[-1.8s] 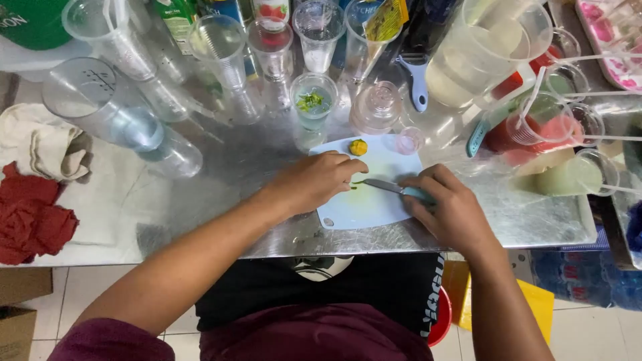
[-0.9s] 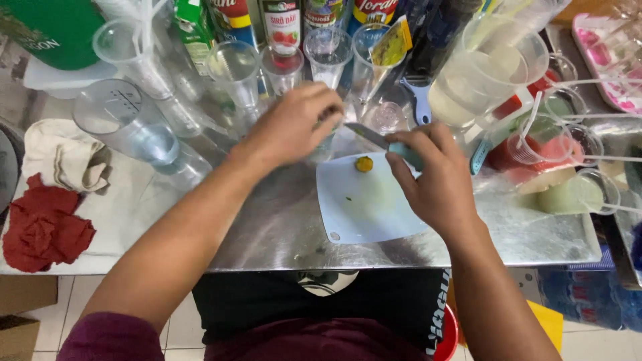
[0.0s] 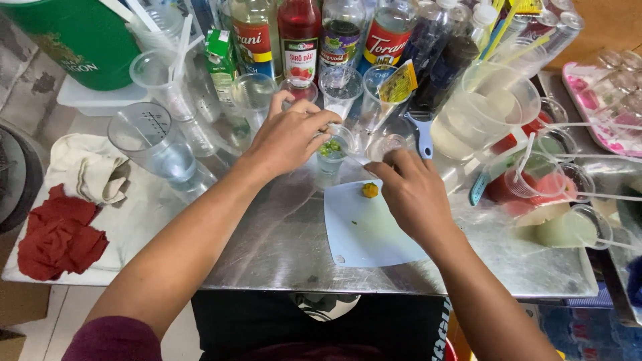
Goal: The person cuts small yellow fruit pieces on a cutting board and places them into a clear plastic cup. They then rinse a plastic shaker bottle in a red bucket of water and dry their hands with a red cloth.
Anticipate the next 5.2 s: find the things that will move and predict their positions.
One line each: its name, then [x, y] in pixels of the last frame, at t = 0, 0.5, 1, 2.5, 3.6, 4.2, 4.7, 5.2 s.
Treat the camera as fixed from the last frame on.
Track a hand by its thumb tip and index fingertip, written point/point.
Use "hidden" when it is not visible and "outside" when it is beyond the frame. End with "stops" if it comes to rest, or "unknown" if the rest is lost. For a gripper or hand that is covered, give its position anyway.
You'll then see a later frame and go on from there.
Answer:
paring knife with teal handle: [365, 164] [412, 191] [415, 223] [394, 206] [386, 213] [383, 221] [392, 237] [383, 230]
small yellow citrus fruit: [370, 190] [370, 190] [373, 191] [382, 197] [381, 198] [382, 200] [383, 208] [383, 209]
left hand: [322, 135]/[334, 124] [342, 143]/[337, 142] [372, 198]/[382, 189] [380, 203]/[383, 193] [378, 204]/[379, 195] [376, 208]/[378, 198] [378, 217]/[380, 198] [375, 217]/[375, 205]
right hand: [391, 175]/[371, 168] [421, 200]/[411, 185] [423, 237]/[420, 218] [393, 215]/[396, 198] [385, 226]/[387, 209] [385, 230]/[384, 218] [397, 258]/[395, 232] [383, 240]/[385, 226]

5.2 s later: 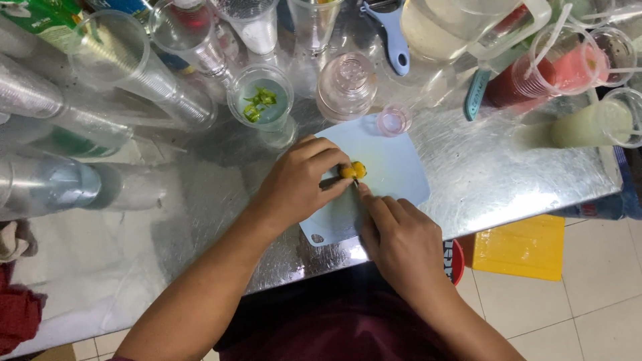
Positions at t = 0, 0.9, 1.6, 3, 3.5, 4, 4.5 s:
paring knife with teal handle: [361, 197] [398, 213] [376, 205] [364, 213] [392, 221] [374, 209] [368, 200]
small yellow citrus fruit: [356, 170] [385, 159] stops
left hand: [349, 180]/[345, 167] [339, 185]/[346, 164] [348, 200]/[353, 181] [345, 181]/[346, 184] [328, 182]/[345, 172] [337, 182]/[350, 168] [331, 173]/[355, 164]
right hand: [364, 209]/[363, 191] [401, 233]/[401, 201] [379, 225]/[378, 191] [368, 235]/[366, 209] [399, 243]/[392, 208] [379, 230]/[375, 203] [370, 220]/[371, 188]

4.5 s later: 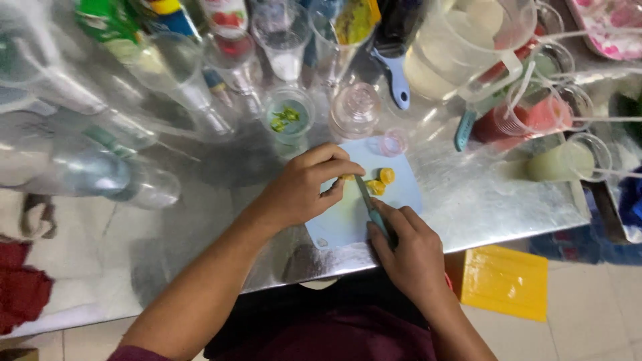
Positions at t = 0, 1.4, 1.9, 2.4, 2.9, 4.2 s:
paring knife with teal handle: [371, 209] [375, 214] [374, 214] [373, 214] [373, 219] [410, 227]
cut yellow citrus piece: [347, 178] [297, 96] [296, 92] [283, 120] stops
yellow-green citrus peel piece: [375, 187] [375, 187] [375, 187] [375, 187] [375, 187] [357, 192]
left hand: [342, 179]/[365, 171] [288, 115]/[292, 116] [293, 120]/[299, 115] [286, 120]/[287, 121] [310, 122]/[297, 106] [353, 210]/[355, 208]
right hand: [372, 227]/[374, 198] [376, 230]/[378, 203] [376, 231]/[378, 204] [376, 231]/[377, 204] [378, 237]/[379, 207] [416, 240]/[410, 213]

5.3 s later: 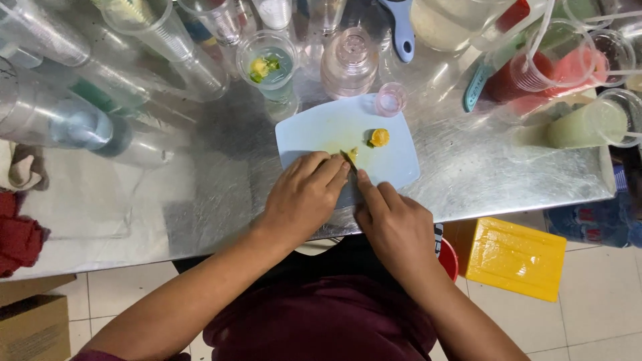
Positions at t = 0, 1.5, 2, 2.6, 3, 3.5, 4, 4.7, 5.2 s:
paring knife with teal handle: [356, 173] [352, 187] [352, 186] [342, 180] [340, 188] [355, 179] [401, 187] [383, 190] [391, 184]
yellow-green citrus peel piece: [349, 155] [341, 169] [341, 168] [340, 168] [341, 170] [353, 160] [353, 159] [354, 165] [325, 126]
left hand: [342, 176]/[345, 167] [327, 178]/[331, 179] [331, 185]/[332, 179] [326, 185]/[332, 176] [326, 184]/[330, 178] [325, 186]/[327, 182] [339, 163]/[352, 144] [350, 165]/[349, 160] [325, 127]/[326, 122]
right hand: [369, 202]/[362, 176] [367, 210]/[358, 195] [363, 206]/[353, 189] [354, 205]/[347, 189] [356, 215]/[346, 193] [366, 205]/[357, 184] [404, 198]/[401, 175] [390, 200]/[382, 181] [397, 193]/[389, 174]

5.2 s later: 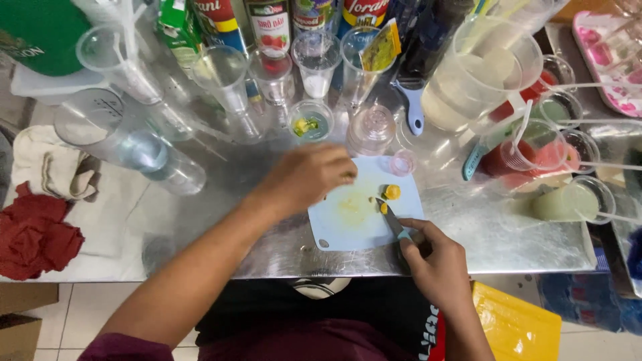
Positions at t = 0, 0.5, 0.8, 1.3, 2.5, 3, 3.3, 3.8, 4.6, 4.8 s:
paring knife with teal handle: [400, 233] [400, 233] [403, 230] [414, 216] [399, 210] [399, 211] [400, 227] [411, 230] [394, 218] [396, 226]
small yellow citrus fruit: [392, 192] [392, 192] [392, 192] [392, 192] [397, 190] [393, 195] [395, 196] [395, 204] stops
yellow-green citrus peel piece: [350, 176] [312, 124] stops
left hand: [350, 177]/[352, 173] [313, 123]/[321, 114] [344, 143]/[352, 137] [393, 200]/[393, 187] [388, 196]/[384, 195] [382, 203]/[385, 201] [387, 202]/[385, 202] [385, 205]/[383, 206] stops
right hand: [405, 241]/[400, 223] [404, 242]/[398, 222] [408, 241]/[403, 221] [415, 227]/[417, 207] [400, 221]/[399, 209] [400, 224]/[400, 214] [403, 245]/[402, 232] [411, 241]/[412, 224] [399, 231]/[398, 219] [399, 245]/[399, 232]

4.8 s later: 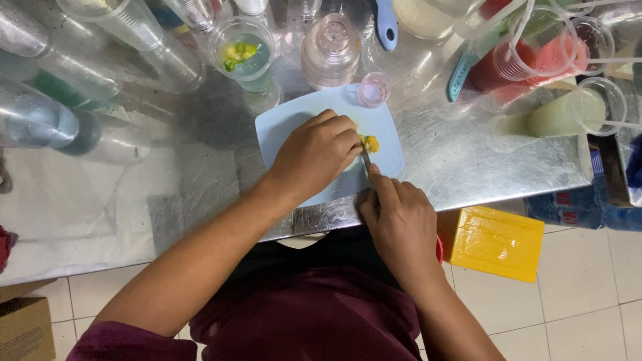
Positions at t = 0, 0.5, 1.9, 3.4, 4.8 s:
paring knife with teal handle: [369, 170] [370, 174] [373, 188] [340, 196] [357, 180]
left hand: [353, 145]/[347, 151] [352, 142]/[344, 153] [334, 157]/[333, 151] [318, 172]/[316, 171] [250, 79]/[256, 73]
right hand: [373, 191]/[372, 177] [375, 195]/[374, 179] [374, 196]/[373, 178] [346, 209]/[343, 197] [360, 198]/[362, 170]

